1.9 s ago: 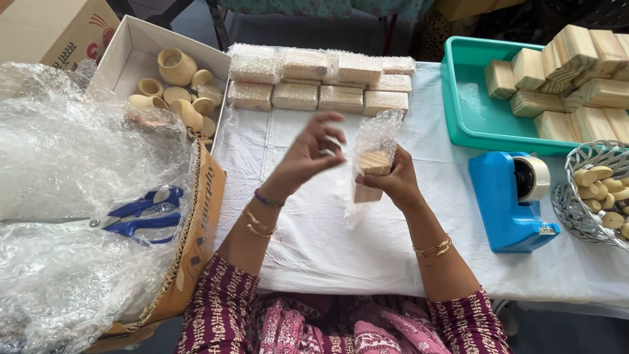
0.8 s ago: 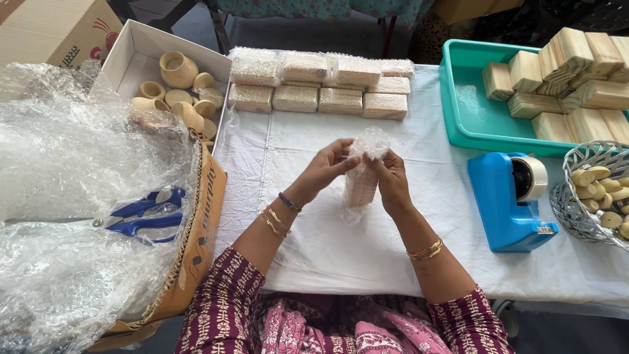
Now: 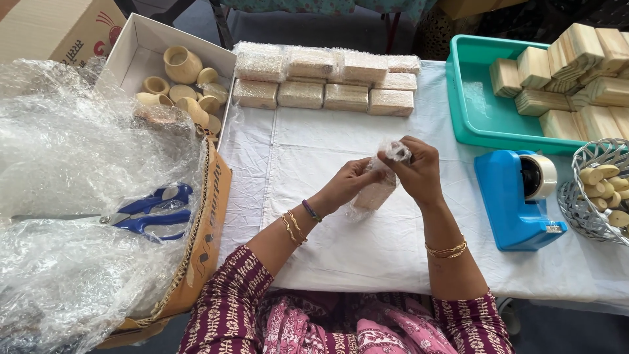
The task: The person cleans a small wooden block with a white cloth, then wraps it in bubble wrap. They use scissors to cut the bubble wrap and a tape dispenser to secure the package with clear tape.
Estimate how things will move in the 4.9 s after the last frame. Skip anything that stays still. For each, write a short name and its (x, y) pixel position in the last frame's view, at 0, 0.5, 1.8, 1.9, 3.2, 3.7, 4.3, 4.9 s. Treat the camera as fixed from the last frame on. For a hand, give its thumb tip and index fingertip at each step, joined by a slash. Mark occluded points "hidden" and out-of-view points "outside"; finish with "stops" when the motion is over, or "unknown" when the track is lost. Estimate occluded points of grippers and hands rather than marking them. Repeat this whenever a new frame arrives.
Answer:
wooden block in bubble wrap: (376, 188) (377, 188) (391, 188) (391, 187) (393, 187) (373, 185) stops
blue-handled scissors: (131, 216) (131, 216) (131, 216) (131, 216) (125, 139) (448, 149) (464, 191) (432, 175)
left hand: (382, 173)/(391, 171) (383, 172)/(390, 169) (391, 175)/(391, 178) (391, 174)/(391, 177) (391, 178)/(388, 182) (379, 169)/(365, 139) (403, 163)/(403, 142) (401, 166)/(406, 156)
right hand: (379, 157)/(385, 157) (398, 154)/(411, 139) (178, 196)/(164, 191) (185, 190)/(157, 187) (159, 200)/(127, 179) (427, 191)/(442, 146) (459, 231)/(480, 177) (437, 217)/(455, 150)

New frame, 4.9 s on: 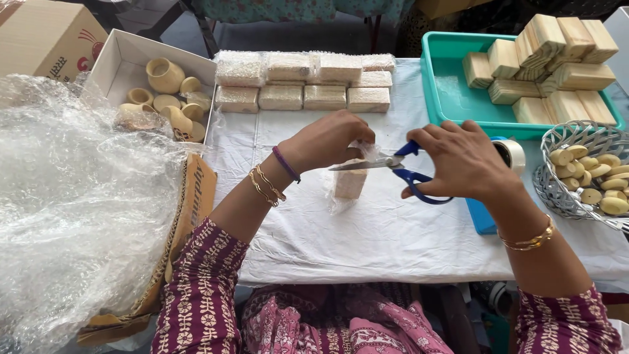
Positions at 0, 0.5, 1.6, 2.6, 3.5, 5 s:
wooden block in bubble wrap: (350, 180) (350, 180) (362, 152) (363, 182) (340, 168) (356, 189)
blue-handled scissors: (395, 163) (389, 164) (407, 155) (378, 153) (403, 157) (406, 160)
left hand: (364, 157)/(369, 147) (366, 155)/(367, 148) (135, 161)/(53, 149) (345, 159)/(329, 128) (343, 135)/(349, 136) (365, 151)/(368, 145)
right hand: (402, 202)/(416, 139) (394, 192)/(415, 157) (392, 171)/(405, 160) (365, 174)/(373, 158) (355, 168)/(372, 143) (411, 199)/(418, 147)

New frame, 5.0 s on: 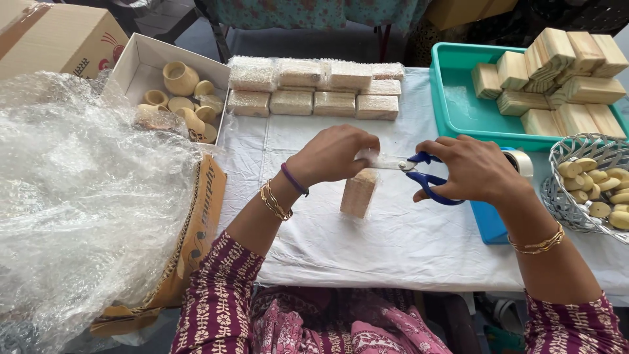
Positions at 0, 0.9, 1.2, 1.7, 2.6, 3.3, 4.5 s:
wooden block in bubble wrap: (359, 193) (358, 191) (359, 188) (342, 172) (342, 172) (360, 144) (366, 155)
blue-handled scissors: (410, 166) (386, 167) (387, 165) (377, 154) (145, 190) stops
left hand: (369, 157)/(372, 151) (379, 160)/(377, 153) (379, 155)/(377, 152) (366, 131)/(368, 120) (284, 203)/(278, 191) (357, 140)/(354, 125) (363, 144)/(370, 136)
right hand: (414, 206)/(422, 154) (384, 198)/(400, 161) (383, 191)/(402, 161) (377, 176)/(401, 152) (280, 135)/(290, 122) (368, 144)/(372, 133) (375, 143)/(373, 139)

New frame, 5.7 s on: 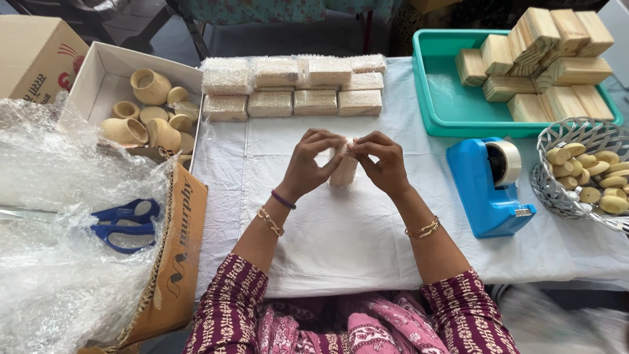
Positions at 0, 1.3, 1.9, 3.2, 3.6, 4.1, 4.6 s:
wooden block in bubble wrap: (344, 167) (346, 161) (344, 167) (336, 169) (336, 165) (337, 148) (353, 151)
strip of clear tape: hidden (526, 186) hidden (348, 156) hidden hidden hidden
left hand: (344, 154)/(346, 145) (350, 154)/(352, 137) (356, 159)/(356, 139) (345, 142)/(351, 144) (336, 137)/(345, 137) (343, 155)/(344, 129) (342, 143)/(337, 127)
right hand: (351, 154)/(348, 147) (541, 203)/(538, 206) (469, 215)/(468, 214) (346, 159)/(361, 161) (335, 174)/(357, 162) (344, 155)/(362, 115) (358, 140)/(356, 137)

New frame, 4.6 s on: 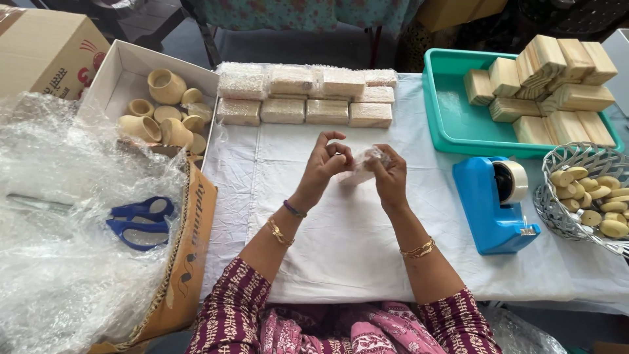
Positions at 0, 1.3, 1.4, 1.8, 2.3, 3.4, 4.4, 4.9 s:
wooden block in bubble wrap: (363, 168) (357, 165) (356, 166) (344, 166) (341, 168) (346, 171) stops
left hand: (349, 158)/(345, 141) (357, 169)/(348, 152) (356, 167)/(345, 156) (345, 157)/(337, 148) (344, 153)/(345, 144) (348, 161)/(352, 154) (353, 164)/(353, 153) (352, 160)/(360, 159)
right hand: (365, 156)/(364, 153) (369, 151)/(382, 139) (367, 153)/(380, 138) (345, 173)/(367, 138) (352, 166)/(351, 156) (352, 163)/(350, 152) (366, 175)/(371, 170) (533, 219)/(537, 221)

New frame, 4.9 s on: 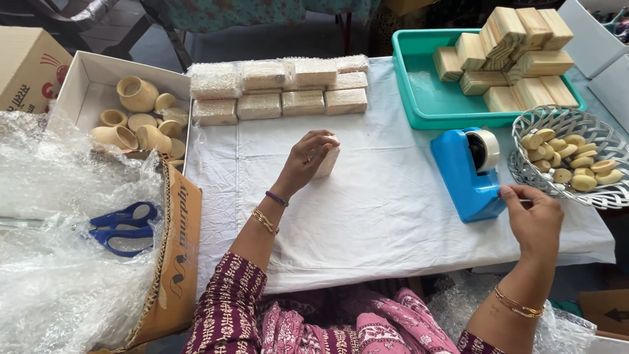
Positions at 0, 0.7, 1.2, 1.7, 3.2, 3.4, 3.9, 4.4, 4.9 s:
strip of clear tape: hidden hidden (505, 184) hidden (334, 155) (335, 155) (334, 153) (335, 152) hidden
right hand: (509, 187)/(514, 188) (516, 203)/(518, 206) (520, 201)/(523, 203) (500, 221)/(505, 226) (333, 158)/(333, 168) (332, 158)/(334, 168) (332, 157)/(341, 168) (334, 159)/(335, 163) (362, 184)/(342, 169)

